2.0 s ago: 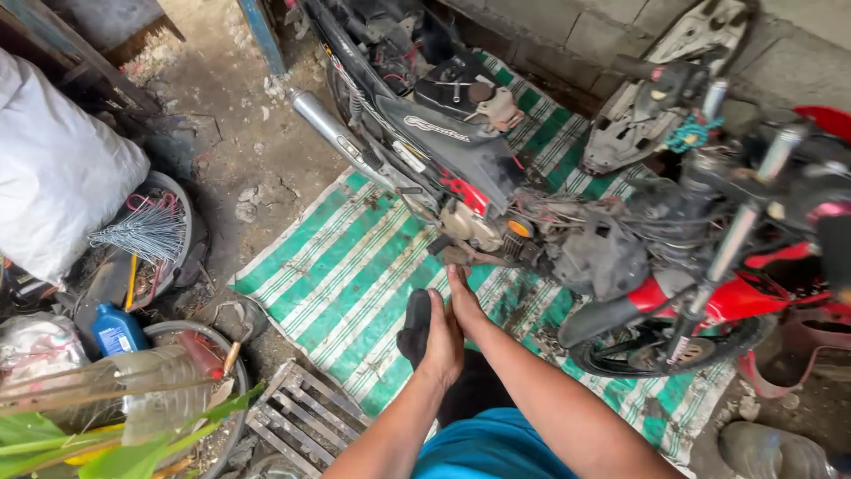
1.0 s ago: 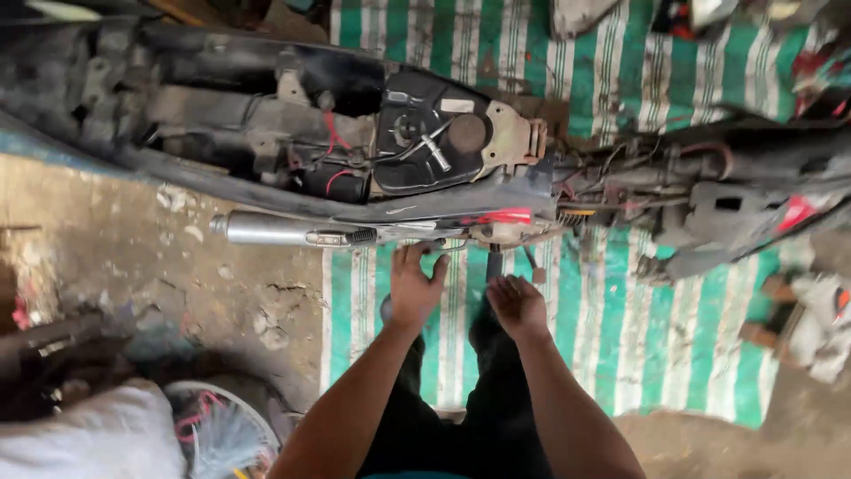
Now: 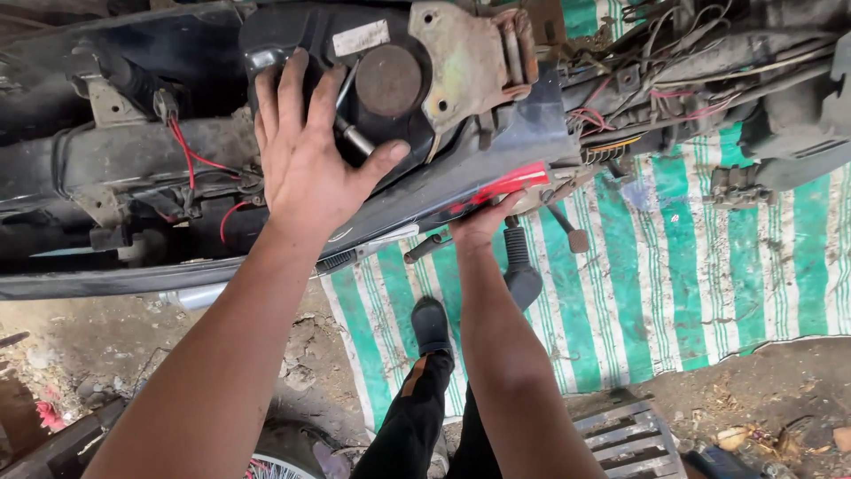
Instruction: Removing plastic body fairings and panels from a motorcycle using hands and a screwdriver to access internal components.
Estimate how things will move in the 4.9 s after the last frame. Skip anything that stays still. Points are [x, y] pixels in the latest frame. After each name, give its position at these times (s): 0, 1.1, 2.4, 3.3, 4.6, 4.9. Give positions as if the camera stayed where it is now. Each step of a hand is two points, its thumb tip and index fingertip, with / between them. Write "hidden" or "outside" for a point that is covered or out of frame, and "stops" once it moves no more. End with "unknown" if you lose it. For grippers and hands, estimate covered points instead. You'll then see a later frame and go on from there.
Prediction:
black and red plastic body fairing: [459, 173] [467, 168] [471, 172] [475, 164] [454, 168] [456, 181]
left hand: [405, 145]/[339, 70] [416, 179]/[345, 67] [411, 168]/[342, 66] [413, 185]/[341, 59] [428, 176]/[334, 50] [434, 172]/[341, 41]
right hand: [524, 191]/[482, 161] [531, 183]/[495, 153] [529, 171]/[498, 154] [524, 169]/[513, 155] [509, 100]/[492, 110] [506, 106]/[505, 81]

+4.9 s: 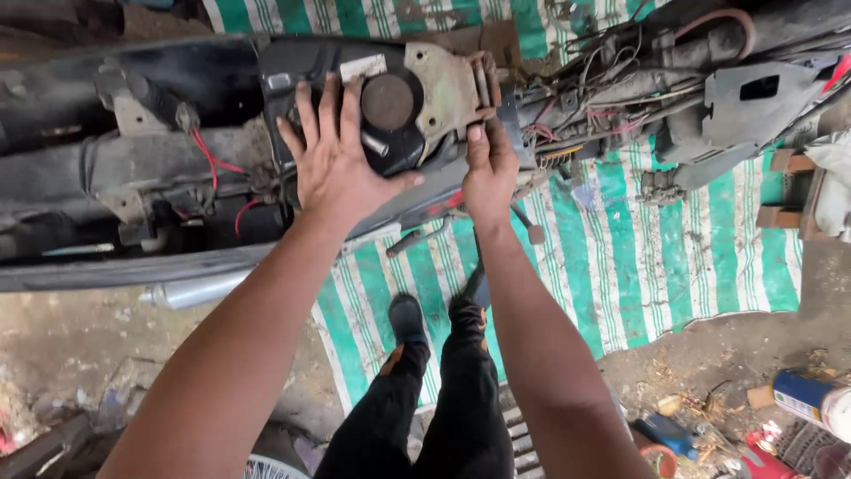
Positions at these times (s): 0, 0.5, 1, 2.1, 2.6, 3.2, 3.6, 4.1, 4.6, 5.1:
black and red plastic body fairing: [439, 186] [448, 181] [459, 170] [480, 155] [483, 154] [486, 151] [484, 150] [502, 126] [512, 127] [509, 122]
left hand: [421, 179]/[349, 77] [411, 174]/[381, 112] [466, 181]/[441, 150] [462, 169]/[436, 175] [459, 173]/[436, 177] [456, 176]/[433, 181] [456, 174]/[432, 179] [457, 169]/[446, 150] [518, 147]/[503, 182] [540, 146]/[486, 187]
right hand: [476, 129]/[474, 109] [466, 154]/[485, 125] [480, 134]/[470, 118] [495, 151]/[525, 162] [498, 152]/[523, 166] [503, 150]/[525, 153] [500, 154]/[521, 155] [536, 83]/[535, 88] [478, 91]/[500, 79] [477, 99]/[479, 63]

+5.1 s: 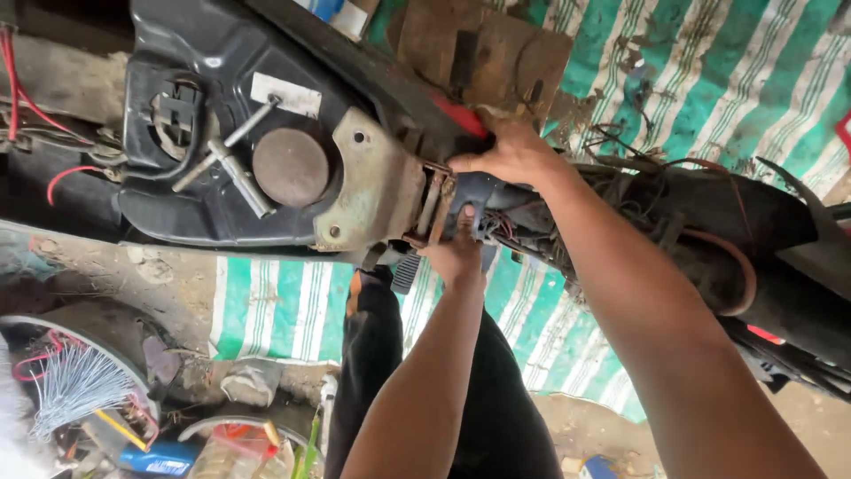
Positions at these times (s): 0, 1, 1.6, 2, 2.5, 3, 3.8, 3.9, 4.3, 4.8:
black and red plastic body fairing: [472, 194] [462, 205] [466, 210] [463, 207] [465, 202] [467, 190] [405, 67] [405, 65] [403, 51] [405, 50]
left hand: [492, 232]/[419, 238] [478, 195]/[443, 237] [464, 203]/[385, 252] [420, 169]/[407, 204] [478, 227]/[451, 259] [490, 383]/[496, 364] outside outside outside outside
right hand: [439, 166]/[475, 111] [448, 177]/[481, 108] [451, 195]/[478, 111] [465, 195]/[481, 112] [467, 144]/[493, 115] [476, 91]/[481, 99] [388, 2]/[426, 60] outside/[429, 54] outside/[423, 44] outside/[418, 36]

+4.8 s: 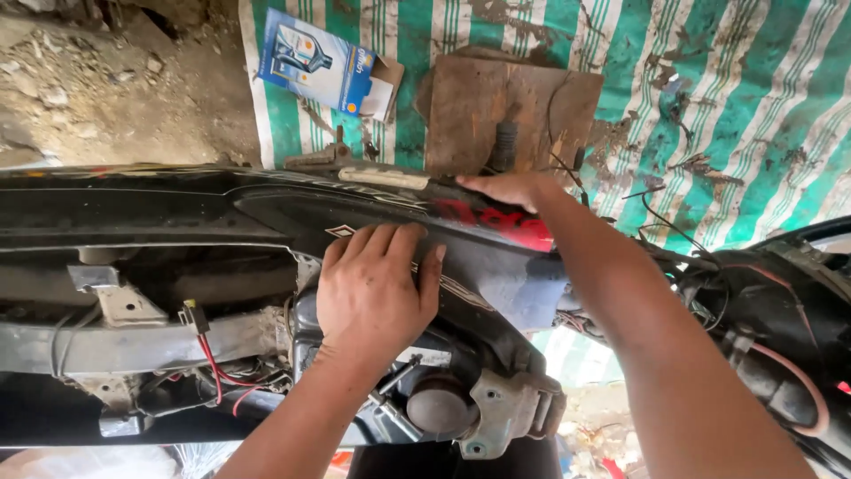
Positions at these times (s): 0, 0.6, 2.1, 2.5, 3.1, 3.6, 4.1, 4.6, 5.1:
black and red plastic body fairing: [485, 261] [503, 302] [433, 421] [526, 385] [484, 340] [485, 334] [482, 315] [527, 392] [536, 409]
left hand: [433, 253]/[421, 236] [458, 283]/[430, 266] unknown
right hand: [445, 174]/[472, 183] [575, 330]/[556, 314] [503, 428]/[494, 398] [501, 403]/[514, 351] [450, 367]/[518, 307] [491, 361]/[527, 322] [527, 330]/[546, 289] [551, 336]/[552, 307] [557, 380]/[518, 344]

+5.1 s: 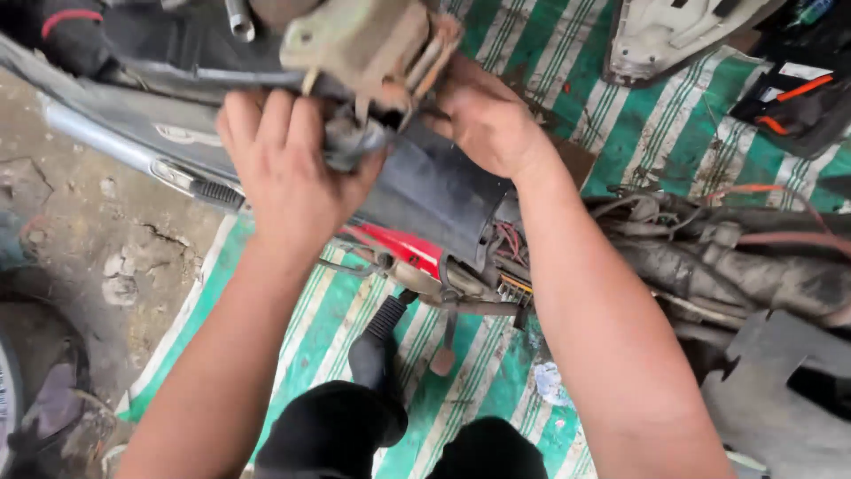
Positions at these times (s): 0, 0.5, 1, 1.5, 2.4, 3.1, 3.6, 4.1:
black and red plastic body fairing: [419, 186] [397, 213] [398, 209] [397, 209] [400, 195] [417, 190] [428, 183] [409, 213]
left hand: [396, 148]/[318, 142] [414, 161]/[322, 147] [394, 147]/[332, 125] [403, 159]/[328, 138] unknown
right hand: [460, 103]/[429, 43] [398, 139]/[400, 88] [401, 130]/[413, 82] [396, 135]/[417, 89] [407, 128]/[420, 74] [432, 87]/[440, 67] [464, 70]/[472, 71] [440, 121]/[438, 103]

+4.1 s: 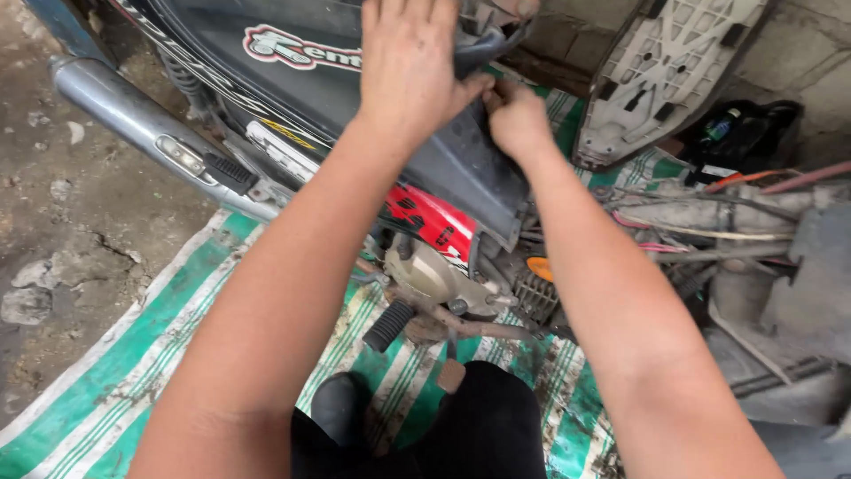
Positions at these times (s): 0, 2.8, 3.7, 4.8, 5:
black and red plastic body fairing: [452, 166] [442, 160] [437, 155] [439, 168] [443, 160]
left hand: [487, 81]/outside [458, 55]/[431, 48] [475, 245]/[462, 277] [482, 140]/[497, 204] [483, 146]/[487, 210]
right hand: [487, 93]/[483, 84] [516, 159]/[516, 127] [513, 142]/[559, 136] [520, 147]/[542, 155] [505, 111]/[522, 124]

